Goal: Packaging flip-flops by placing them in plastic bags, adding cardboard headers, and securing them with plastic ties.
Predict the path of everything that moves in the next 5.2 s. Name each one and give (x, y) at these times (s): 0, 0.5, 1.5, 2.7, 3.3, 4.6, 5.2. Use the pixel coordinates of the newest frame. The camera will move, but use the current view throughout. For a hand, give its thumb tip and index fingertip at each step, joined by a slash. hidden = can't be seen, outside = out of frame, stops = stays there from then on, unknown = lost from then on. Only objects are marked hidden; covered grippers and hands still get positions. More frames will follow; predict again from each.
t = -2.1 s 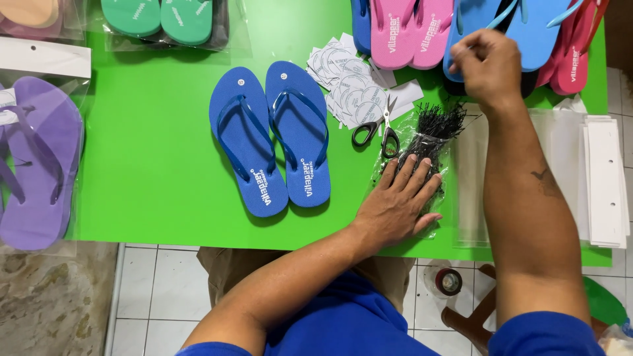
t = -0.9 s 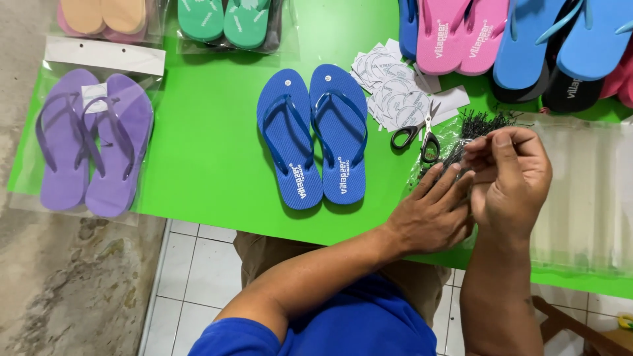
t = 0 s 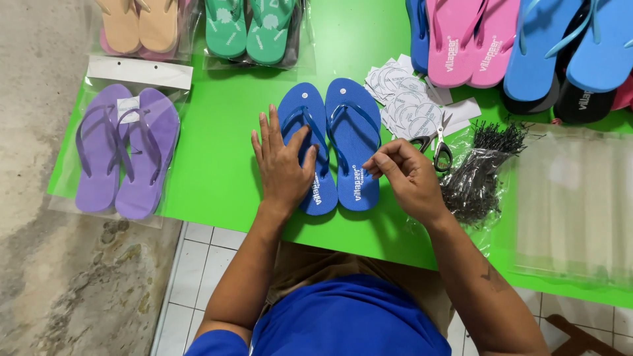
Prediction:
thin black plastic tie: (364, 166) (378, 171) (358, 166) (335, 155) (351, 150) stops
left hand: (314, 146)/(306, 127) (317, 144)/(308, 128) (321, 148)/(320, 127) (312, 139)/(304, 138) (339, 145)/(336, 145) (346, 146)/(346, 143) (346, 147)/(347, 144)
right hand: (379, 156)/(374, 158) (385, 172)/(382, 170) (381, 169)/(375, 172) (360, 160)/(359, 162) (363, 149)/(360, 148) (360, 146)/(356, 141) (360, 147)/(356, 142)

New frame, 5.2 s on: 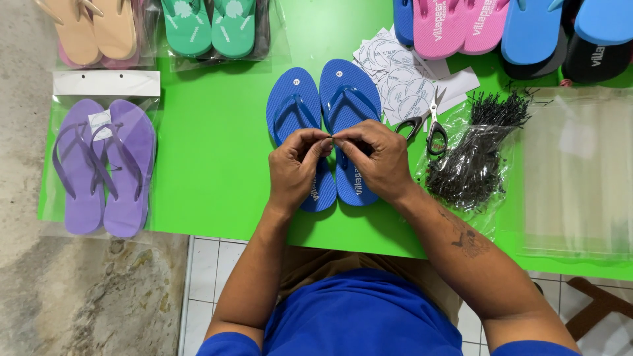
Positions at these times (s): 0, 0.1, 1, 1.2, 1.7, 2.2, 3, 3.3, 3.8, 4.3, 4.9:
left hand: (326, 139)/(326, 135) (325, 139)/(326, 136) (327, 140)/(325, 123) (325, 139)/(326, 121) (325, 139)/(326, 132) (326, 139)/(327, 133) (325, 139)/(327, 130) (323, 136)/(329, 130) (326, 140)/(326, 134) stops

